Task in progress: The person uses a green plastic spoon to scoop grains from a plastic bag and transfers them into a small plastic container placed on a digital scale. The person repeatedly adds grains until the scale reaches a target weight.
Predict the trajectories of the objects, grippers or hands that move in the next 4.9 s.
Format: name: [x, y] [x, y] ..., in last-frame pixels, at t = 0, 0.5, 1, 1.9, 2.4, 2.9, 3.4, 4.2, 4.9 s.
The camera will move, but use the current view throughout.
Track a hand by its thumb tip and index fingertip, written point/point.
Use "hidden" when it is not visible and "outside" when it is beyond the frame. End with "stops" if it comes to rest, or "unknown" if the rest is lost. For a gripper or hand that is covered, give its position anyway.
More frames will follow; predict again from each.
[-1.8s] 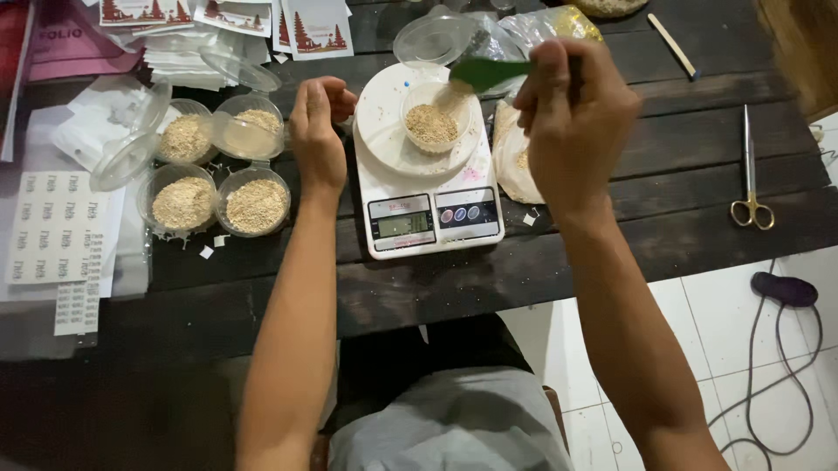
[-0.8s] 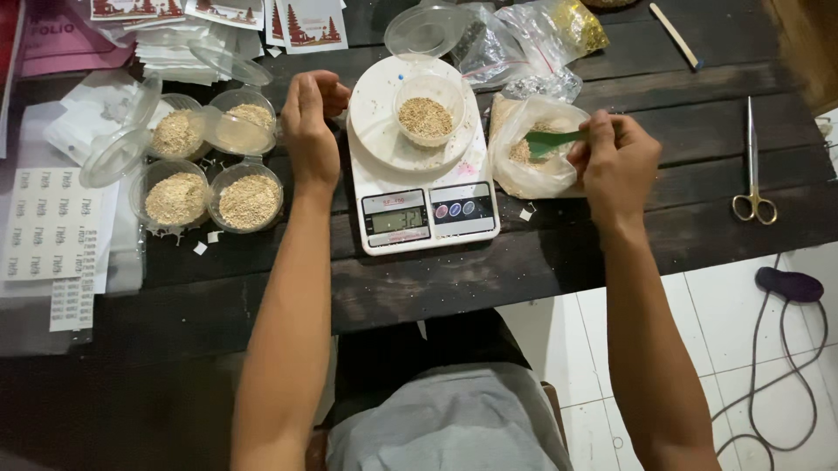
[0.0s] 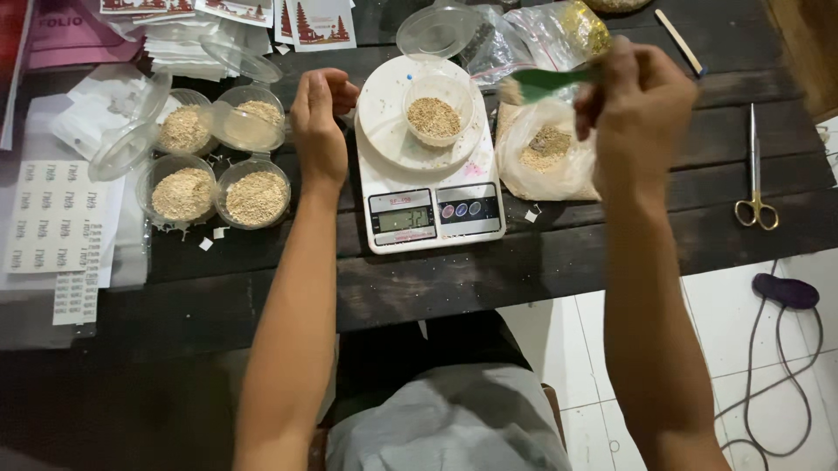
green plastic spoon: [560, 80] [547, 55] [575, 138] [595, 103] [516, 69] [576, 144] [585, 144] [503, 80] [574, 146]
right hand: [616, 41]/[591, 63] [603, 21]/[579, 42] [614, 114]/[601, 127] [651, 68]/[630, 93] [564, 49]/[548, 56] [615, 124]/[601, 134] [631, 118]/[611, 138] [525, 55]/[515, 67] [613, 126]/[600, 141]

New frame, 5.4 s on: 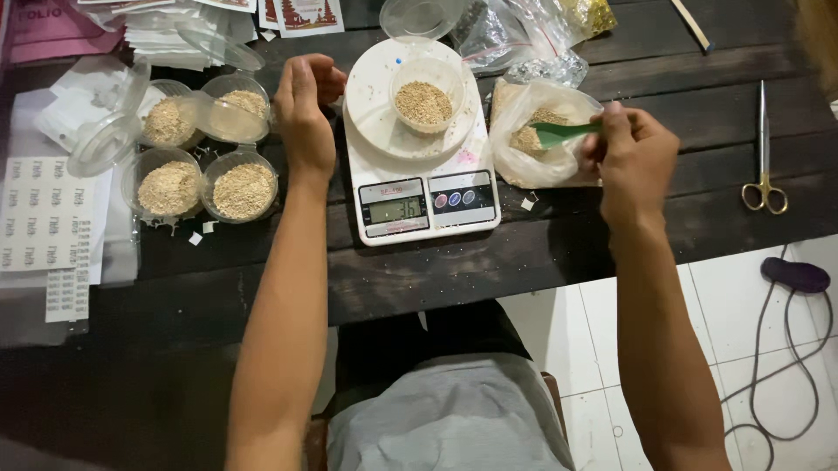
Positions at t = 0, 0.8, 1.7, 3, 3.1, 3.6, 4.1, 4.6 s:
green plastic spoon: [568, 131] [461, 50] [563, 126] [506, 29] [528, 37] [577, 114] [570, 122] [584, 98]
right hand: [610, 103]/[591, 124] [521, 11]/[510, 35] [591, 99]/[573, 123] [545, 23]/[532, 40] [586, 24]/[564, 47] [605, 110]/[595, 111] [608, 106]/[588, 122] [654, 82]/[631, 98]

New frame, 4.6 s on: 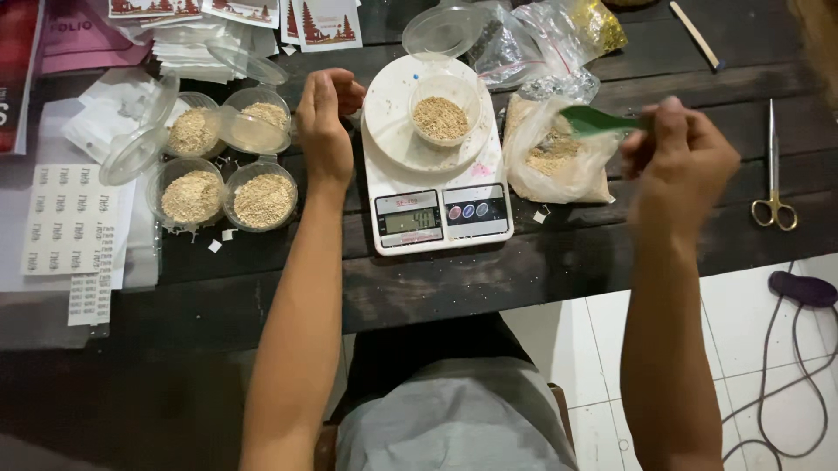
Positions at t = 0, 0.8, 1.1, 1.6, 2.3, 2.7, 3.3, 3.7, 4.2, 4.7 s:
green plastic spoon: [609, 123] [596, 133] [583, 129] [584, 124] [590, 119] [590, 119] [590, 119] [590, 119] [590, 119] [624, 126]
right hand: [668, 100]/[644, 115] [641, 121]/[622, 134] [590, 136]/[584, 130] [609, 132]/[593, 128] [585, 187]/[598, 175] [586, 191]/[588, 175] [583, 165]/[597, 159] [580, 175]/[619, 151] [597, 143]/[617, 122] [643, 125]/[637, 121]

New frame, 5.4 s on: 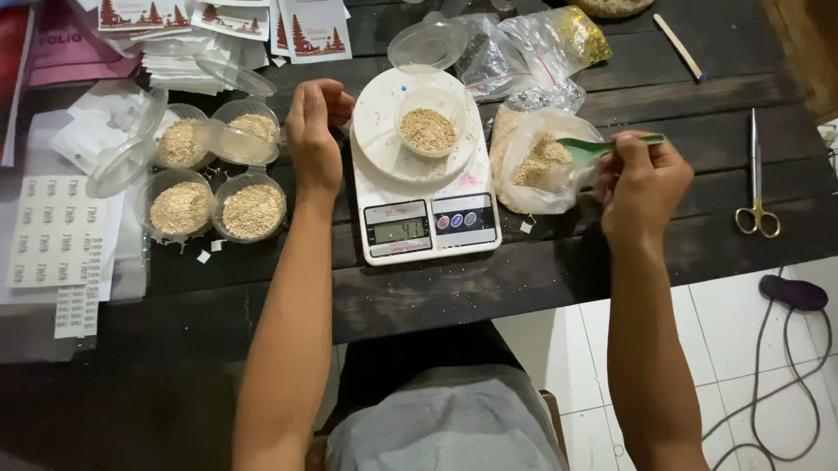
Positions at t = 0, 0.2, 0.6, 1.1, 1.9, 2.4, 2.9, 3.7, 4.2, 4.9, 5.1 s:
green plastic spoon: [597, 148] [604, 131] [494, 94] [537, 93] [609, 143] [624, 112] [532, 75] [593, 138] [595, 110] [516, 77] [575, 102]
right hand: [619, 138]/[612, 141] [626, 120]/[622, 128] [537, 72]/[530, 81] [579, 74]/[576, 78] [620, 133]/[613, 138] [637, 98]/[634, 110] [553, 69]/[554, 67] [611, 128]/[606, 133] [618, 96]/[616, 102] [569, 57]/[563, 54] [609, 79]/[606, 87]

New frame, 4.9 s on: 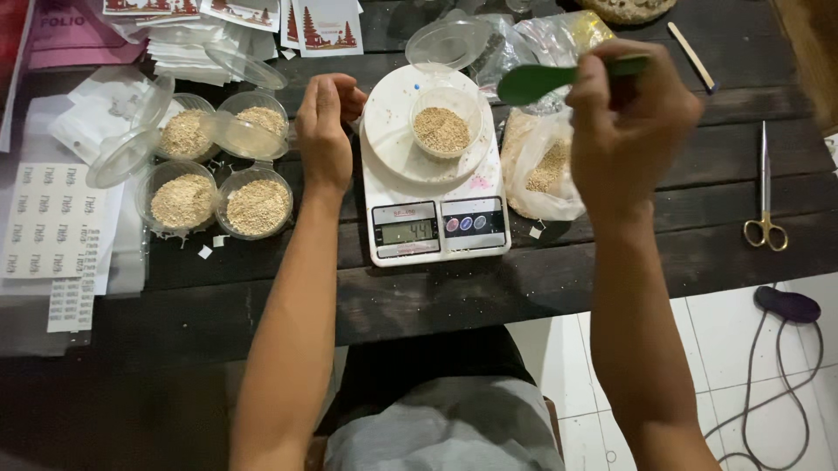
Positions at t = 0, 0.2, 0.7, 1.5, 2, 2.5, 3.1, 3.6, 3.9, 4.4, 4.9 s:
green plastic spoon: [566, 76] [605, 106] [584, 143] [634, 126] [539, 77] [594, 119] [582, 159] [617, 155] [599, 115] [572, 93] [577, 143]
right hand: [593, 59]/[587, 57] [629, 84]/[624, 93] [594, 134]/[589, 134] [653, 112]/[647, 125] [557, 59]/[549, 66] [626, 103]/[614, 113] [597, 149]/[589, 153] [647, 144]/[638, 149] [629, 104]/[616, 107] [602, 82]/[592, 78] [590, 126]/[581, 136]

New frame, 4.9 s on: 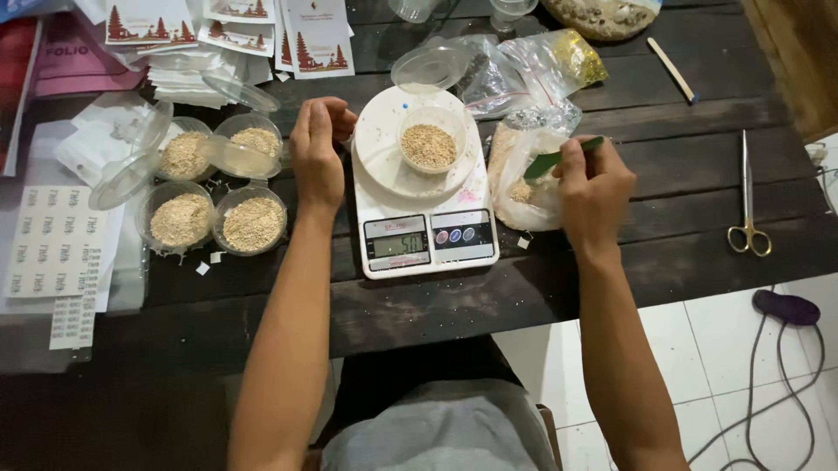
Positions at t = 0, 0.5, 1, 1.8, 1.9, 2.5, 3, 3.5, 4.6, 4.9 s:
green plastic spoon: [559, 157] [593, 170] [591, 104] [582, 104] [592, 127] [573, 167] [595, 165] [593, 130] [610, 150] [586, 169]
right hand: [570, 141]/[562, 151] [616, 155]/[604, 161] [618, 78]/[605, 91] [607, 75]/[599, 85] [622, 103]/[615, 113] [590, 152]/[587, 159] [617, 152]/[603, 161] [616, 113]/[604, 125] [637, 132]/[623, 143] [606, 156]/[598, 163]

